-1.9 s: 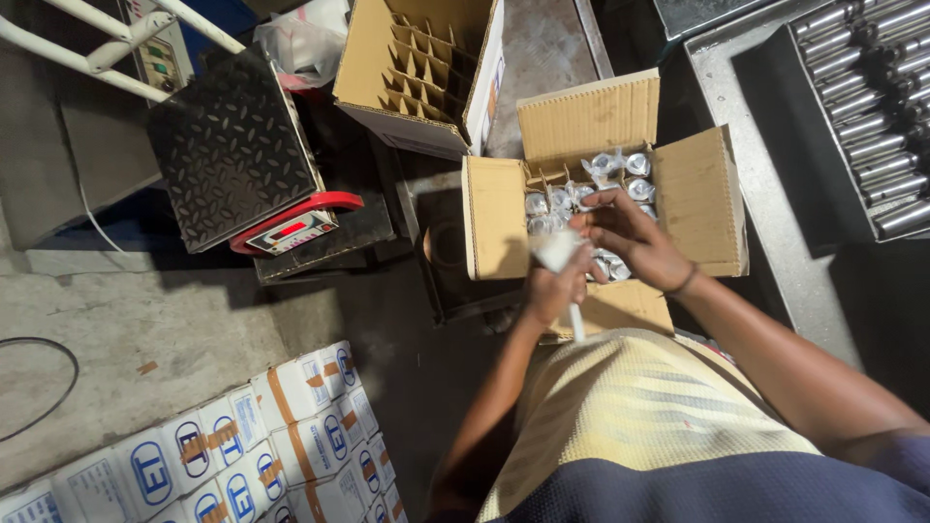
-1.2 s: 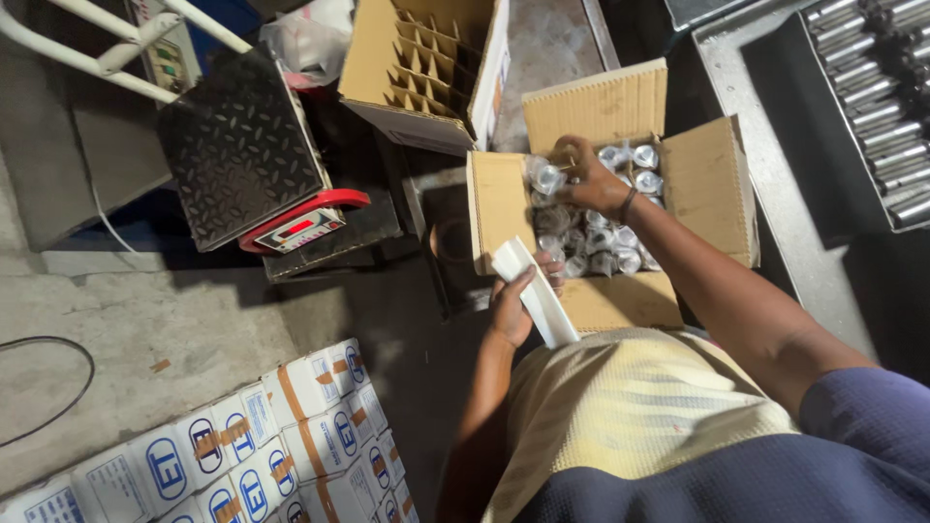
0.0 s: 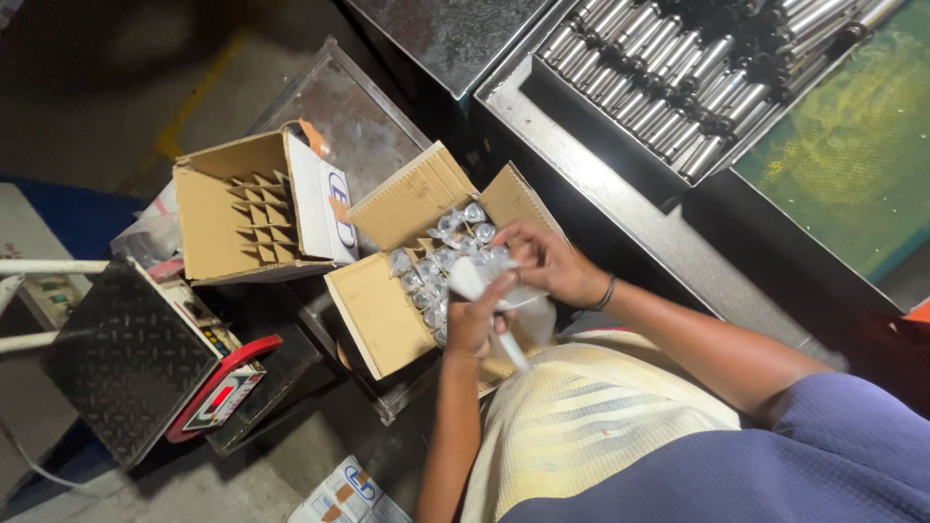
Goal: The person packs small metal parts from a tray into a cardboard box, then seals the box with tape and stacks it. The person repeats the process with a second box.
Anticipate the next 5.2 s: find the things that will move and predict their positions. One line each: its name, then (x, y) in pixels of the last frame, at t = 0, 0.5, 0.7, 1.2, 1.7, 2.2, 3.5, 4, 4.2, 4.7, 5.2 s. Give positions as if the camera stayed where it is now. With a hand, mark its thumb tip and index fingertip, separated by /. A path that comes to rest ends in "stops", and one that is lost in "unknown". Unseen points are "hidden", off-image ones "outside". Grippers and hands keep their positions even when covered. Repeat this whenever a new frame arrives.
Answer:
bundle of plastic bags: (484, 302) (458, 279) (463, 280) (470, 284) (471, 271) (481, 308) (456, 326) (433, 298) (433, 308) (450, 308) (464, 290)
steel cylindrical part: hidden (715, 49) (715, 49) (709, 54) (585, 198) (490, 267) hidden hidden hidden hidden hidden
steel cylindrical part: hidden hidden hidden hidden hidden hidden hidden hidden hidden (743, 65) (515, 275)
left hand: (498, 278)/(484, 276) (473, 274)/(462, 297) (476, 274)/(468, 290) (484, 277)/(475, 293) (485, 265)/(480, 274) (486, 287)/(491, 289) (452, 304)/(458, 295) (453, 296)/(441, 308) (450, 299)/(441, 324) (466, 296)/(462, 315) (479, 277)/(477, 286)
right hand: (521, 276)/(503, 248) (678, 86)/(693, 52) (678, 77)/(710, 43) (672, 86)/(701, 49) (630, 174)/(599, 183) (508, 273)/(492, 249) (481, 272)/(496, 272) (562, 229)/(564, 196) (661, 141)/(691, 108) (708, 81)/(730, 51) (539, 287)/(533, 249)

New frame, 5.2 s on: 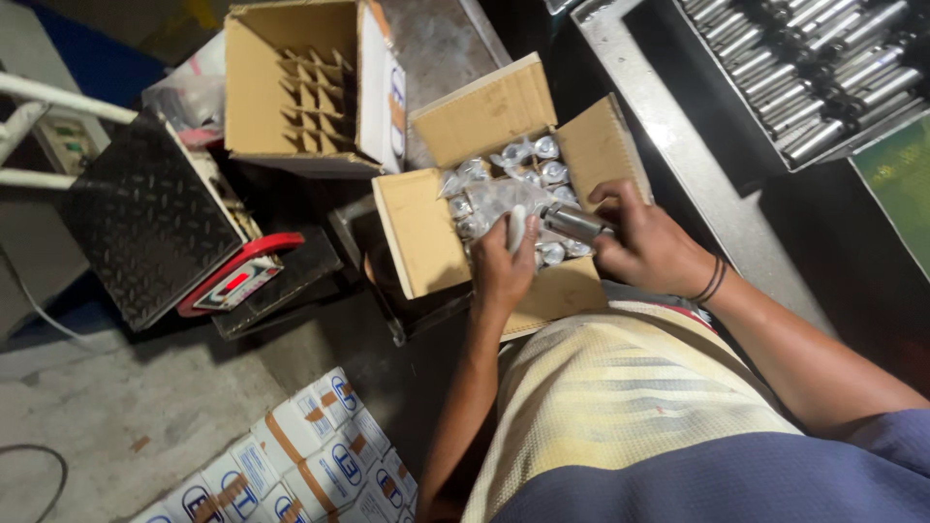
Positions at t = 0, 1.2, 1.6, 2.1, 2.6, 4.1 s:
cardboard box with open flaps: (511, 203) (511, 203) (511, 203) (515, 201) (508, 235) (504, 249)
bundle of plastic bags: (516, 228) (445, 315) (468, 308) (496, 261) (464, 294) (439, 292)
steel cylindrical part: (575, 224) (520, 144) (517, 161) hidden hidden hidden
left hand: (536, 218)/(530, 227) (444, 277)/(457, 286) (480, 303)/(476, 303) (520, 268)/(505, 257) (473, 289)/(460, 271) (474, 246)/(461, 215)
right hand: (599, 243)/(602, 201) (519, 155)/(514, 134) (514, 171)/(514, 144) (659, 201)/(615, 212) (587, 260)/(589, 272) (531, 315)/(500, 248)

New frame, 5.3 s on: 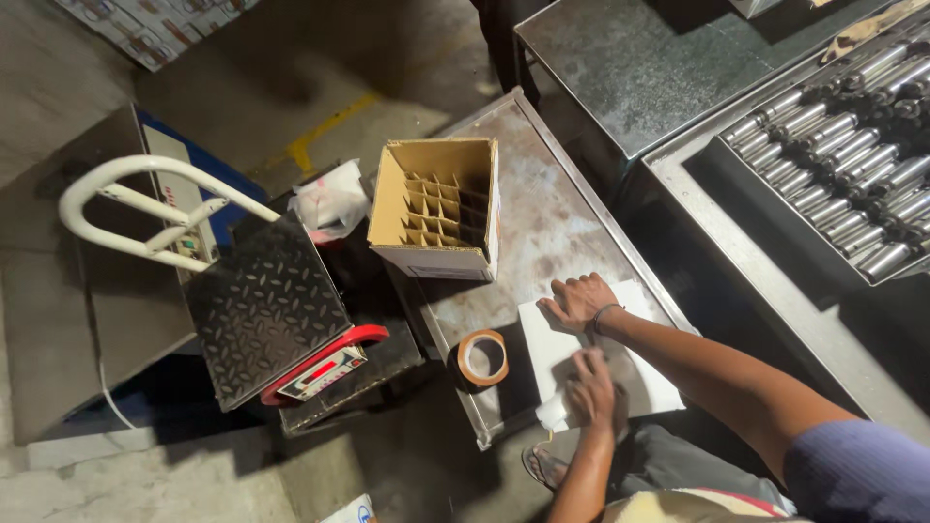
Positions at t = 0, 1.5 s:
brown tape roll: (481, 357) (602, 330)
right hand: (544, 301)/(562, 294) (623, 350)/(618, 316)

